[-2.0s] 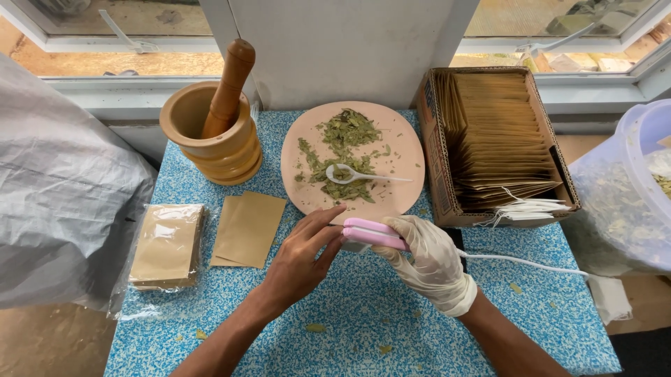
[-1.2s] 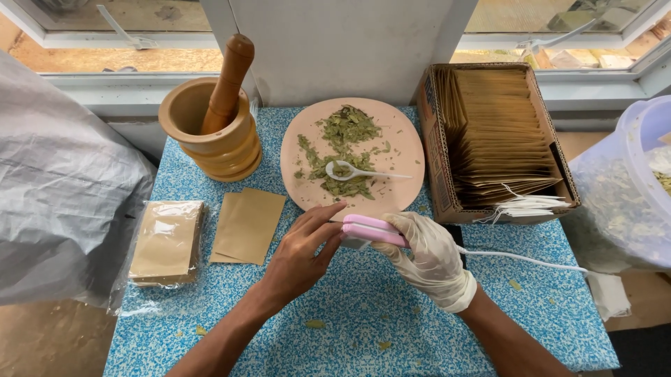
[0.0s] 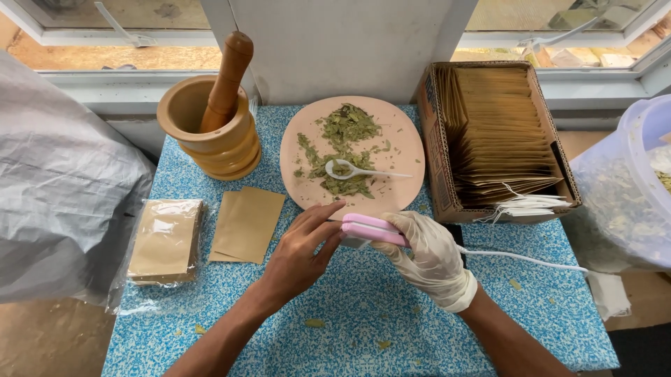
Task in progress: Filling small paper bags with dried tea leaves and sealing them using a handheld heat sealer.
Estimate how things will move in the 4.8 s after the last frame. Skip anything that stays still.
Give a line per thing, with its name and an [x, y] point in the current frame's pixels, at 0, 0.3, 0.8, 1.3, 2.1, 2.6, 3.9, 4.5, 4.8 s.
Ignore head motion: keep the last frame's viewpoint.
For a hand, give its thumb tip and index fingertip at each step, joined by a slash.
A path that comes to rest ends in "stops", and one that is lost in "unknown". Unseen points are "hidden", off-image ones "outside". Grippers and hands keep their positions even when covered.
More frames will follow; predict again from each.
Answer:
pink handheld heat sealer: [388, 231] [387, 231] [386, 231] [386, 231] [386, 231] [386, 231] [460, 238] [526, 275] [523, 280]
small white tea bag: [354, 241] [353, 239] [352, 238] [352, 239] [352, 240] [352, 240] [356, 228] stops
right hand: [373, 240]/[383, 215] [371, 240]/[383, 213] [372, 238]/[382, 214] [371, 239]/[381, 214] [371, 239]/[380, 215] [371, 238]/[382, 214] [445, 251]/[457, 213] [504, 282]/[524, 249] [501, 289]/[520, 248]

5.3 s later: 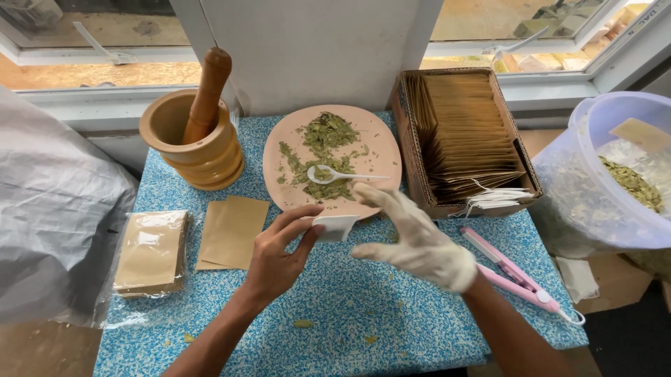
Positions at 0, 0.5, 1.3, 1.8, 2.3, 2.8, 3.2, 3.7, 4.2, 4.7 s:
small white tea bag: [333, 227] [334, 221] [330, 231] [263, 189] [245, 185] [238, 183] [269, 198] [315, 226] [307, 223] [312, 228]
brown paper pouch: [236, 232] [236, 232] [236, 232] [236, 232] [239, 220] [260, 215] [314, 236] [333, 251] [327, 247] [348, 245]
left hand: [320, 228]/[325, 225] [322, 226]/[326, 224] [329, 245]/[335, 237] [266, 195]/[266, 193] [247, 189]/[247, 189] [241, 188]/[240, 187] [282, 202]/[273, 199] [324, 235]/[321, 232] [314, 229]/[314, 228] [322, 234]/[319, 231]
right hand: [340, 256]/[347, 183] [330, 221]/[334, 212] [316, 238]/[324, 239] [308, 219]/[304, 205] [246, 197]/[247, 171] [265, 200]/[275, 194] [331, 205]/[336, 205] [343, 228]/[348, 220] [338, 226]/[341, 223] [358, 218]/[361, 222]

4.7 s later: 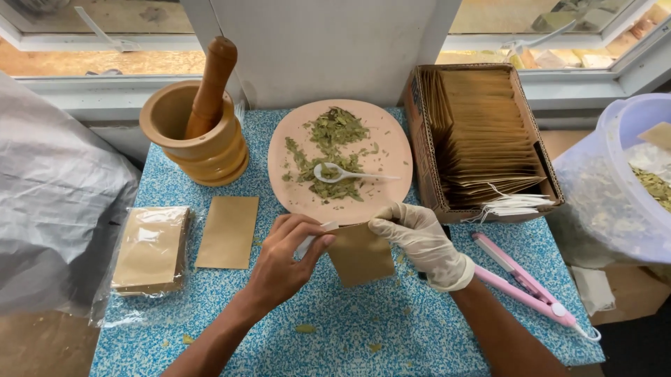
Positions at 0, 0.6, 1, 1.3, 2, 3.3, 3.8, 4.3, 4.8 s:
small white tea bag: [320, 231] [328, 234] [330, 235] [329, 238] [324, 244] [331, 251] [280, 206] [309, 227] [313, 244]
brown paper pouch: [360, 253] [357, 263] [352, 267] [346, 266] [339, 267] [334, 287] [352, 209] [309, 198] [326, 197]
left hand: [331, 238]/[328, 235] [335, 246]/[335, 240] [335, 245]/[337, 240] [336, 248]/[333, 246] [336, 249]/[335, 249] [342, 260]/[338, 259] [292, 204]/[286, 209] [329, 229]/[316, 226] [335, 236]/[328, 233]
right hand: [368, 221]/[371, 224] [354, 238]/[357, 235] [354, 238]/[356, 235] [354, 240]/[357, 237] [358, 230]/[351, 223] [338, 238]/[354, 255] [394, 197]/[392, 192] [351, 226]/[349, 224] [343, 234]/[344, 231]

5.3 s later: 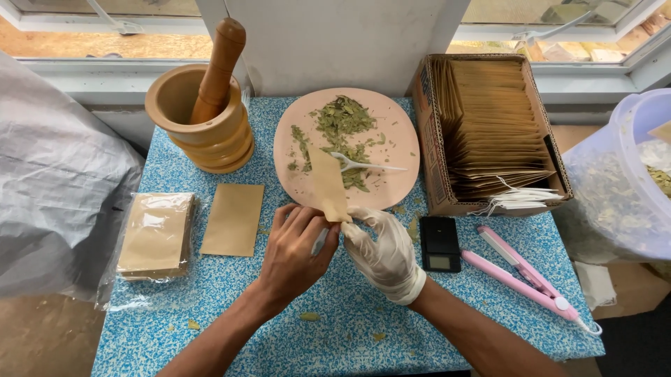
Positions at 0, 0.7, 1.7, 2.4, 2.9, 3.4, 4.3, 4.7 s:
small white tea bag: [319, 241] [314, 238] [310, 202] [309, 201] [310, 202] [311, 201] [287, 214] [287, 216]
brown paper pouch: [328, 184] [318, 186] [355, 206] [347, 204] stops
left hand: [342, 223]/[332, 229] [334, 218]/[328, 224] [319, 206]/[315, 206] [318, 206]/[316, 207] [320, 208]/[316, 207] [316, 206]/[313, 205] [310, 203]/[310, 205] [310, 204]/[309, 204]
right hand: [340, 221]/[341, 202] [352, 229]/[334, 211] [381, 195]/[395, 188] [371, 202]/[383, 190] [370, 205]/[377, 187] [374, 210]/[380, 198] [387, 204]/[389, 197] [388, 206]/[392, 200]

